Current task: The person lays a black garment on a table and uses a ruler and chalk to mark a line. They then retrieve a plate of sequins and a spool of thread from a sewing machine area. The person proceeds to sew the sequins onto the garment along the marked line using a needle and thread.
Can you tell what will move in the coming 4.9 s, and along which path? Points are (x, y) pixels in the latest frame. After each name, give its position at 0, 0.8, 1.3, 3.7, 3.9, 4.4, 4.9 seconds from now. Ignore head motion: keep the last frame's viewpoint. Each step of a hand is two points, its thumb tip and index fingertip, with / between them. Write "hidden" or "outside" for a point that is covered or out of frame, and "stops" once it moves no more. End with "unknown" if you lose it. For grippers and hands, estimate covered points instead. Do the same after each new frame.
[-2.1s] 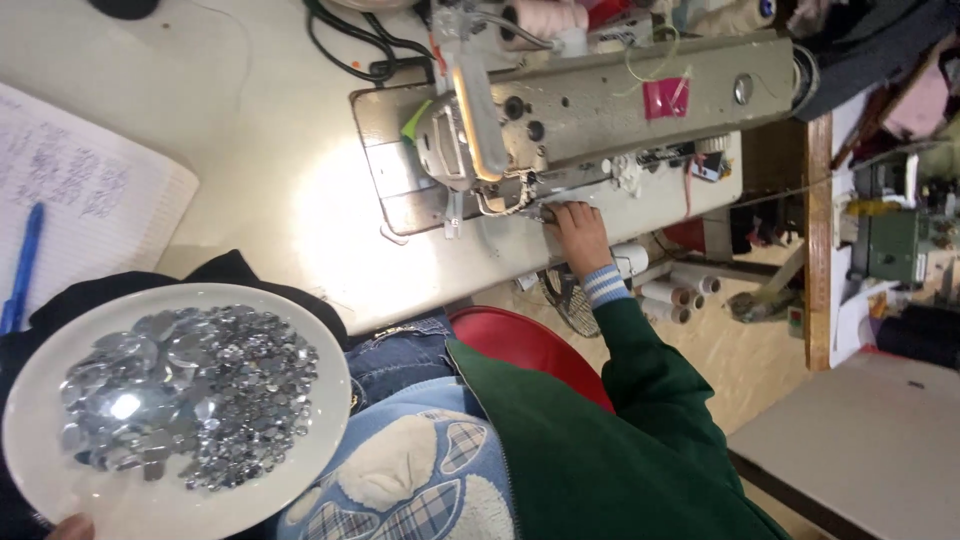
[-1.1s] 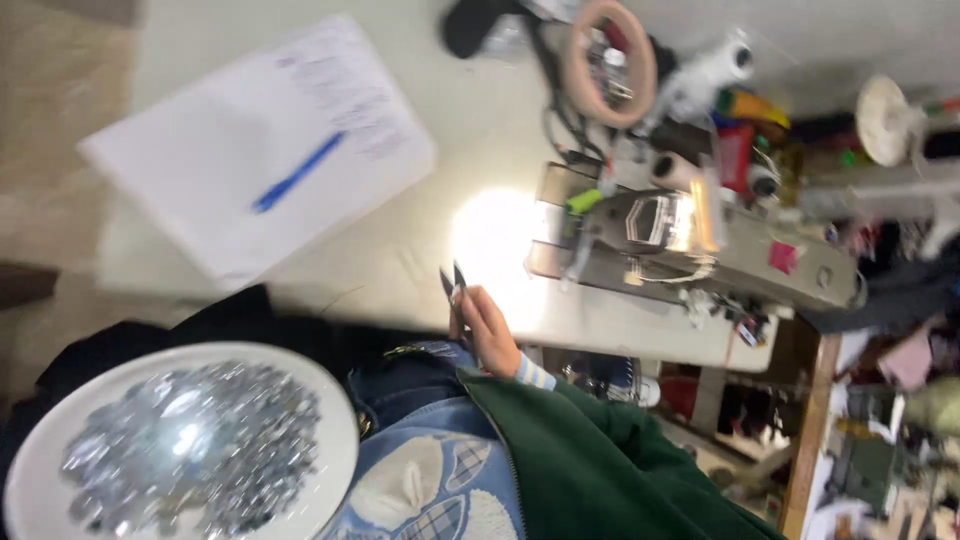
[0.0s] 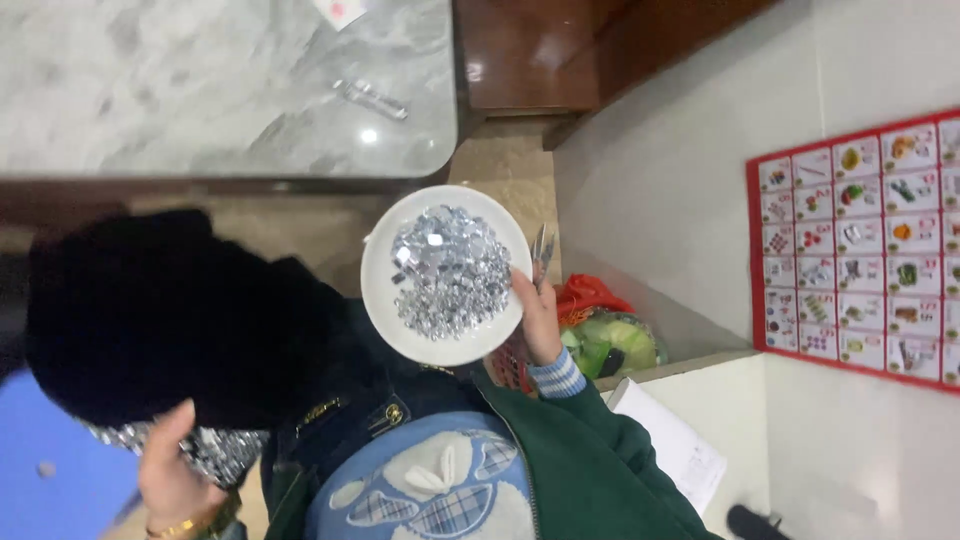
white plate of silver rhinestones: (447, 274) (415, 314) (394, 342) hidden hidden (311, 74) (311, 74)
black velvet garment with rhinestones: (173, 330) (272, 262) (318, 230) hidden hidden (174, 19) (174, 19)
metal thread snips: (542, 258) (636, 502) hidden outside stops
black thread spool: (754, 523) (754, 523) (754, 523) (757, 534) (765, 530) (556, 162) (416, 21)
right hand: (512, 277)/(502, 258) (617, 500)/(621, 501) (615, 509)/(626, 512) outside (773, 530)/outside (554, 175)/(585, 164) (406, 32)/outside

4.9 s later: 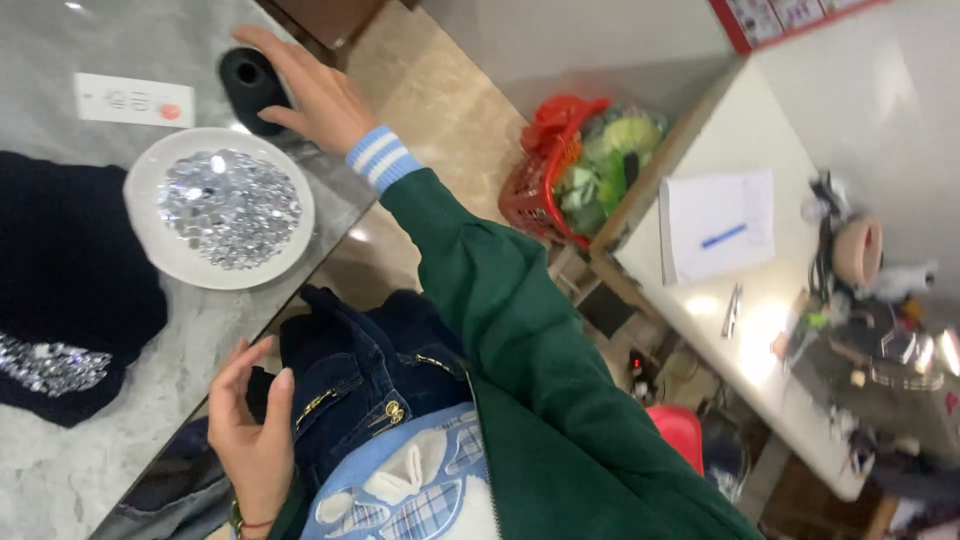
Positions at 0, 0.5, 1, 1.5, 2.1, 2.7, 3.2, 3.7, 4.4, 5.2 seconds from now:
black thread spool: (254, 90) hidden hidden hidden (252, 96) (252, 96) (252, 96) (252, 96) (252, 96) (198, 85)
red swivel chair: (678, 438) (678, 438) (703, 506) (659, 455) (540, 420) (359, 407) (331, 355) (316, 297) hidden hidden
left hand: (282, 373)/(263, 354) (423, 353)/(414, 336) (555, 434)/(553, 415) (454, 478)/(446, 460) (60, 440)/(1, 442) (54, 436)/outside (46, 435)/outside (66, 424)/outside (32, 430)/outside unknown
right hand: (261, 113)/(236, 33) (559, 393)/(570, 376) (603, 435)/(598, 422) (593, 465)/(566, 427) (459, 393)/(452, 382) (371, 342)/(322, 312) (363, 310)/(352, 290) (354, 254)/(360, 239) (378, 244)/(372, 236) (221, 110)/(217, 51)

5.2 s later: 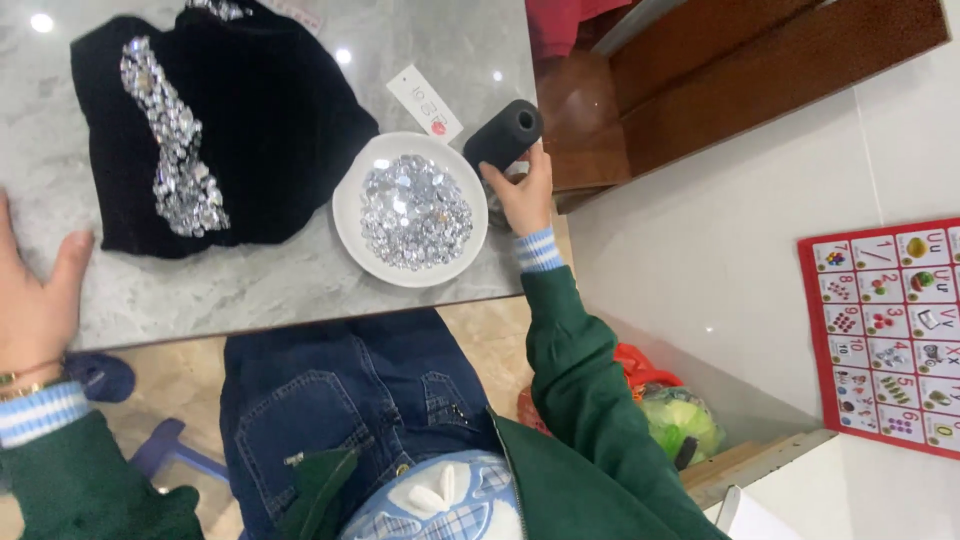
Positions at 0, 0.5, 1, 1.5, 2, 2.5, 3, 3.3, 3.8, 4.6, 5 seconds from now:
white plate of silver rhinestones: (411, 208) (411, 208) (427, 204) (454, 166) (446, 177) stops
black velvet garment with rhinestones: (213, 127) (213, 127) (213, 127) (213, 127) (215, 128) (203, 108) (211, 246) (248, 234) (252, 217) (178, 181) (178, 181)
black thread spool: (502, 138) (490, 75) stops
right hand: (483, 164)/(514, 134) (479, 154)/(498, 132) (482, 186)/(488, 194) (501, 151)/(512, 158) (279, 155)/(298, 58) outside (386, 160)/(387, 126) (370, 252)/(375, 213) (329, 132)/(351, 93) (358, 72)/(371, 39) (303, 299)/(271, 274)

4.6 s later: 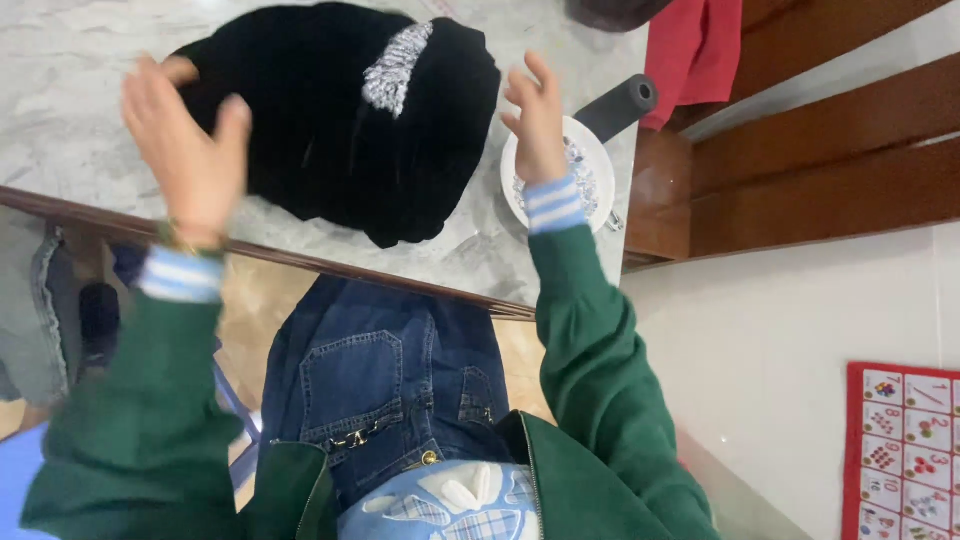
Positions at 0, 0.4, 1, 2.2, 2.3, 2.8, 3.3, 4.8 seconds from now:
black velvet garment with rhinestones: (345, 117) (345, 117) (360, 190) (355, 189) (357, 190) (362, 188) (387, 109) (353, 176)
needle with black thread: hidden hidden hidden (463, 295) (468, 300) (445, 265) hidden (528, 216)
left hand: (235, 108)/(188, 69) (354, 205)/(311, 202) (314, 282)/(387, 258) (384, 241)/(379, 232) (378, 240)/(378, 230) (389, 229)/(428, 222) (351, 37)/(396, 21) (463, 345)/(460, 314)
right hand: (516, 72)/(526, 53) (394, 251)/(383, 217) (453, 338)/(461, 336) (478, 293)/(473, 300) (495, 293)/(488, 302) (444, 262)/(443, 261) (582, 108)/(578, 137) (534, 203)/(524, 213)

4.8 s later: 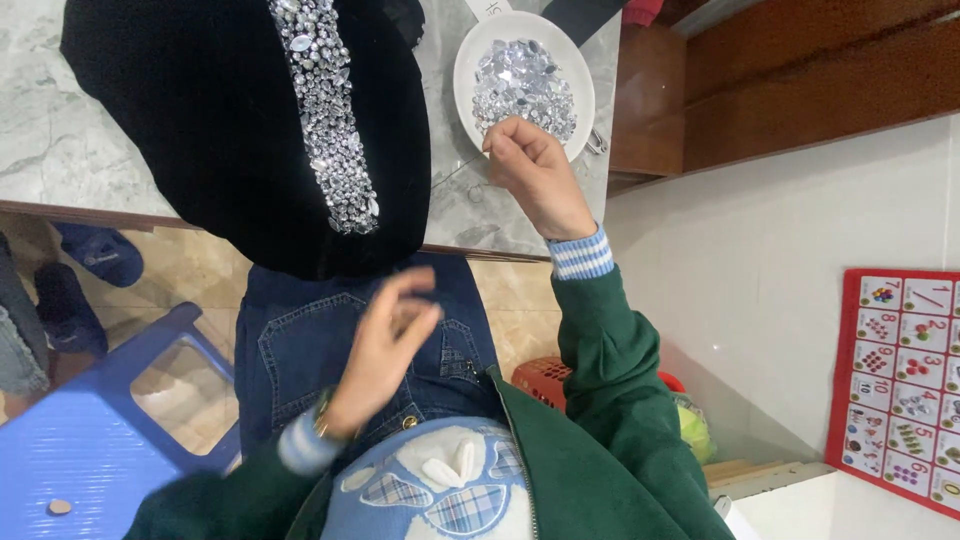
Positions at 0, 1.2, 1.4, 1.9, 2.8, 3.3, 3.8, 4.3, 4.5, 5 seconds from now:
black velvet garment with rhinestones: (262, 120) (262, 120) (262, 120) (262, 120) (275, 136) (262, 132) (270, 122) (280, 141) (278, 144) (286, 148)
needle with black thread: (486, 152) (485, 233) (502, 233) (517, 223) (504, 208) (364, 126) (385, 193) (402, 251) (409, 260) (453, 236)
left hand: (428, 308)/(424, 271) (452, 215)/(477, 202) (456, 214)/(483, 198) (458, 222)/(481, 230) (304, 262)/(301, 258) (315, 243)/(287, 212) (315, 213)/(333, 197) (302, 208)/(309, 191) (325, 207)/(316, 197) (361, 221)/(345, 198)
right hand: (491, 134)/(481, 147) (497, 234)/(490, 232) (520, 225)/(515, 227) (579, 215)/(570, 218) (511, 210)/(505, 190) (362, 132)/(378, 128) (409, 56)/(421, 23) (405, 255)/(399, 247) (412, 264)/(408, 257) (474, 250)/(462, 240)

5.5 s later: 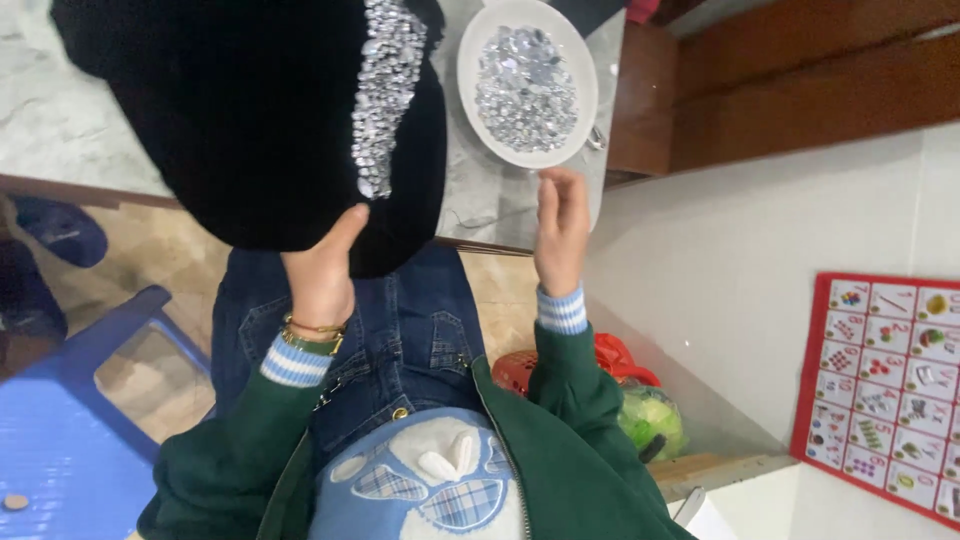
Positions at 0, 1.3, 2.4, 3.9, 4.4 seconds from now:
white plate of silver rhinestones: (526, 84) (526, 84) (526, 84) (526, 84) (502, 144)
needle with black thread: (537, 183) (513, 188) (392, 199) (490, 205) (500, 193)
left hand: (362, 207)/(322, 175) (355, 208)/(317, 179) (376, 192)/(342, 166) (382, 199)/(348, 170) (378, 206)/(348, 177)
right hand: (546, 181)/(542, 173) (522, 143)/(521, 139) (394, 205)/(391, 202) (489, 156)/(489, 156) (500, 186)/(501, 186)

